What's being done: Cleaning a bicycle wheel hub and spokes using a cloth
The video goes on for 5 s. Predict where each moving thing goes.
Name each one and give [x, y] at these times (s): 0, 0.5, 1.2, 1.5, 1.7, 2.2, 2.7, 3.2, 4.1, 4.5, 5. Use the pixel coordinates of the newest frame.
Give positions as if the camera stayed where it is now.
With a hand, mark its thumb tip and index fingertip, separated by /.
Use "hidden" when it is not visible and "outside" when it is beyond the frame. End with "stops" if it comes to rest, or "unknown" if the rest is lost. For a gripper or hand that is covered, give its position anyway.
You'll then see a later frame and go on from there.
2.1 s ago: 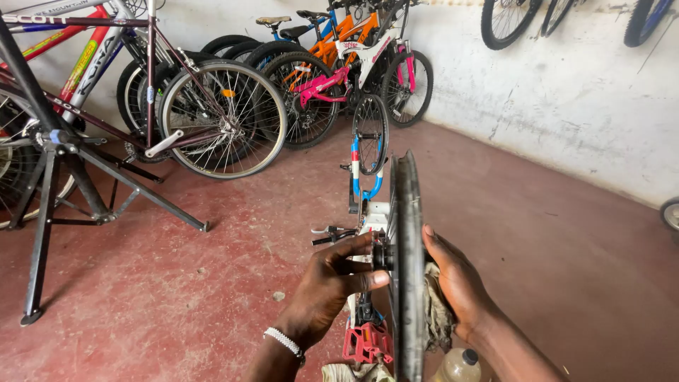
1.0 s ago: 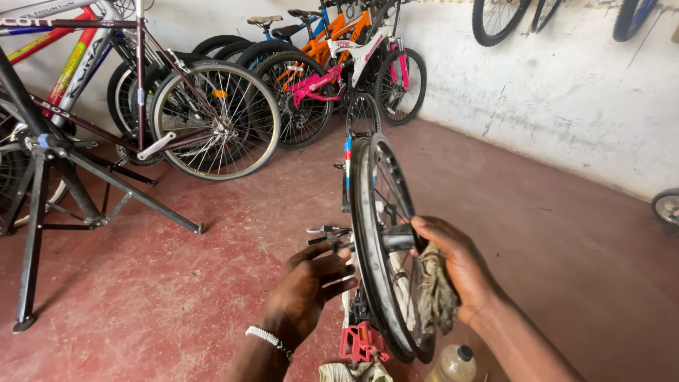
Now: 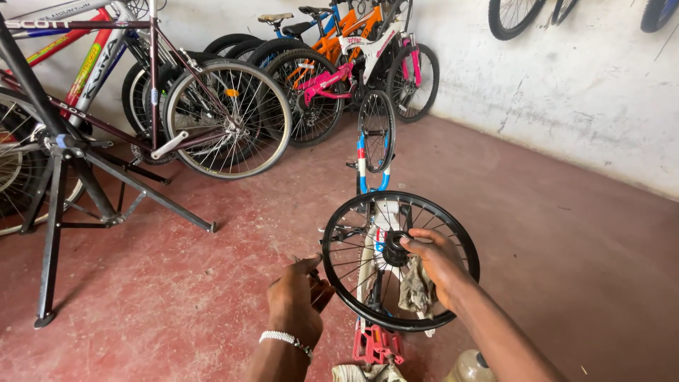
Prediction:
dirty grey wiping rag: [417, 289] [418, 289] [431, 377] outside outside [407, 376] [413, 366] [413, 373] [415, 362] [451, 341] outside
black sprocket with hub driver: [317, 286] [320, 275] [366, 304] [379, 348] [379, 373] outside [380, 376] [377, 374] [380, 371] [377, 352] [381, 355]
left hand: [310, 259]/[314, 268] [314, 258]/[321, 262] [372, 270]/[380, 284] [371, 314]/[395, 330] [367, 341]/[395, 353] [376, 346]/[404, 359] [375, 332]/[396, 334] [363, 327]/[392, 351] [367, 329]/[391, 349] [321, 299]/[400, 339] [336, 304]/[399, 352]
right hand: [405, 245]/[407, 235] [408, 243]/[416, 239] [381, 320]/[390, 312] [420, 365]/[430, 380] outside/[444, 376] outside/[387, 359] [417, 371]/[398, 334] [393, 370]/[388, 354] [391, 377]/[393, 344] [419, 342]/[419, 327] [401, 379]/[403, 352]

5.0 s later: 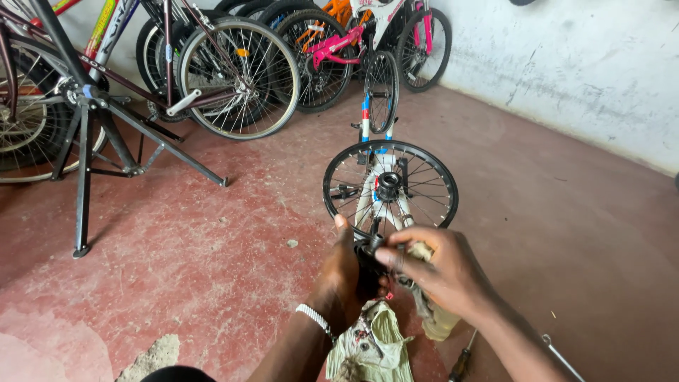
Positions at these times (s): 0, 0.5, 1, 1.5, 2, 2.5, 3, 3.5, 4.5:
dirty grey wiping rag: [418, 271] [410, 265] [468, 256] [408, 245] [402, 246] [388, 277] outside hidden hidden
black sprocket with hub driver: [370, 256] [369, 254] [358, 251] [353, 247] [360, 256] [364, 284] hidden hidden [378, 376]
left hand: [335, 216]/[385, 255] [326, 214]/[353, 239] [303, 213]/[379, 230] [315, 222]/[368, 232] [337, 221]/[381, 241] [364, 261]/[390, 274] [353, 340]/[361, 346] outside [356, 324]/[363, 343]
right hand: [383, 260]/[387, 248] [395, 240]/[386, 236] [471, 259]/[476, 242] [391, 250]/[389, 241] [378, 256]/[376, 244] [379, 288]/[372, 270] [415, 342]/[417, 340] [421, 372]/[417, 370] [382, 336]/[380, 334]

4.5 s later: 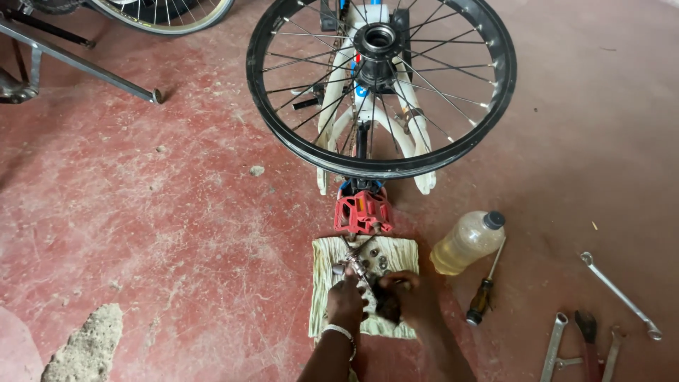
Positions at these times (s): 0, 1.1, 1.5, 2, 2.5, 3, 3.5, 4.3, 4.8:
dirty grey wiping rag: hidden hidden [352, 353] [337, 339] [371, 353] outside outside outside outside
black sprocket with hub driver: [387, 299] [416, 245] stops
small metal bearing ring: hidden hidden [373, 258] [391, 241] [370, 292] outside outside outside outside
left hand: [350, 271]/[363, 292] [335, 321]/[331, 322] [334, 311]/[328, 337] [326, 280]/[307, 298] [344, 283]/[330, 268] outside unknown
right hand: [387, 283]/[384, 279] [389, 268]/[391, 263] [375, 263]/[378, 256] [388, 239]/[397, 233] [362, 305]/[380, 273] unknown

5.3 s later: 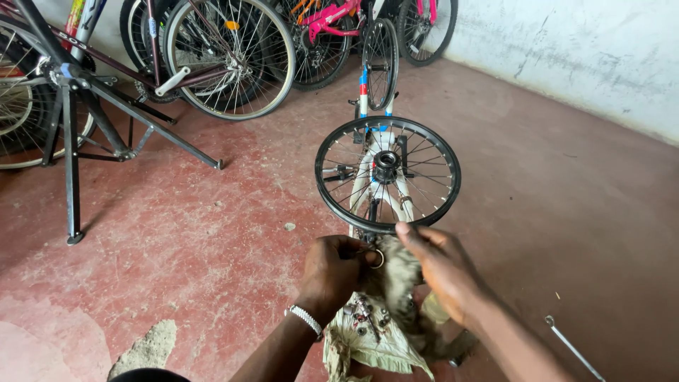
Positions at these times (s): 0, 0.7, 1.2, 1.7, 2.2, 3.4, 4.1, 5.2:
dirty grey wiping rag: [400, 281] [377, 274] [386, 266] [391, 285] [374, 287] [373, 283] [364, 289] [369, 293]
left hand: [374, 262]/[373, 256] [365, 232]/[365, 236] [369, 219]/[379, 239] [388, 242]/[396, 242] [369, 244]/[379, 247] [369, 232]/[374, 231] [358, 238]/[363, 235] [375, 233]/[381, 238]
right hand: [399, 238]/[390, 249] [378, 243]/[372, 245] [408, 218]/[410, 242] [408, 230]/[407, 248] [380, 245]/[379, 250] [387, 231]/[384, 240] [367, 249]/[372, 233] [387, 247]/[393, 237]

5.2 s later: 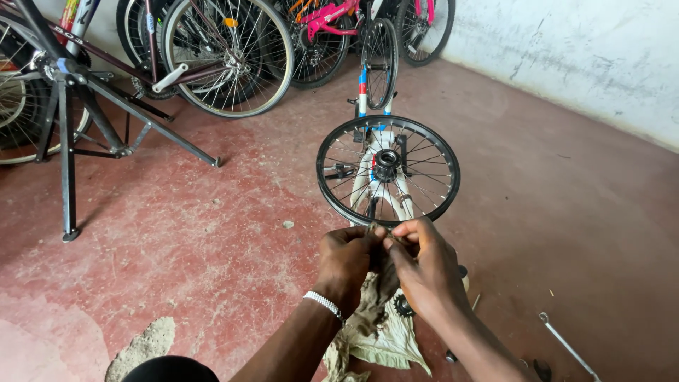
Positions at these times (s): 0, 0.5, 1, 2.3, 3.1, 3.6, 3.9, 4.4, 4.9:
dirty grey wiping rag: [373, 292] [393, 292] [391, 277] [406, 257] [384, 250] [403, 258] [390, 263] [401, 280] [401, 262]
small metal bearing ring: hidden [387, 231] [393, 229] [317, 204] [363, 215] [394, 223] hidden hidden hidden
left hand: [379, 233]/[385, 238] [393, 242]/[401, 244] [375, 236]/[391, 225] [314, 207]/[323, 209] [375, 247]/[391, 244] [393, 232]/[404, 227] [379, 227]/[384, 223] [395, 230]/[398, 235] [388, 233]/[393, 226]
right hand: [391, 246]/[397, 237] [399, 239]/[398, 227] [407, 234]/[403, 234] [470, 219]/[462, 222] [390, 228]/[385, 198] [425, 217]/[417, 211] [388, 224]/[395, 217] [410, 216]/[406, 226] [399, 232]/[396, 218]

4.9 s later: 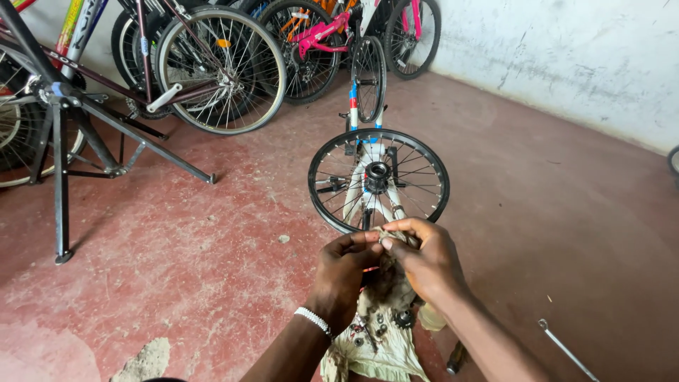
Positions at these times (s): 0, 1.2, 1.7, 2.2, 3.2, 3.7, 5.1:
dirty grey wiping rag: [390, 274] [374, 289] [380, 288] [369, 255] [357, 278] [350, 265] [357, 282]
left hand: [376, 246]/[380, 238] [365, 247]/[370, 259] [373, 242]/[387, 252] [368, 250]/[368, 248] [350, 239]/[360, 235] [320, 230]/[343, 225] [343, 243]/[353, 242]
right hand: [388, 244]/[384, 230] [376, 247]/[384, 253] [390, 242]/[392, 245] [372, 259]/[377, 258] [366, 262]/[373, 253] [376, 251]/[372, 255] [360, 254]/[365, 252]

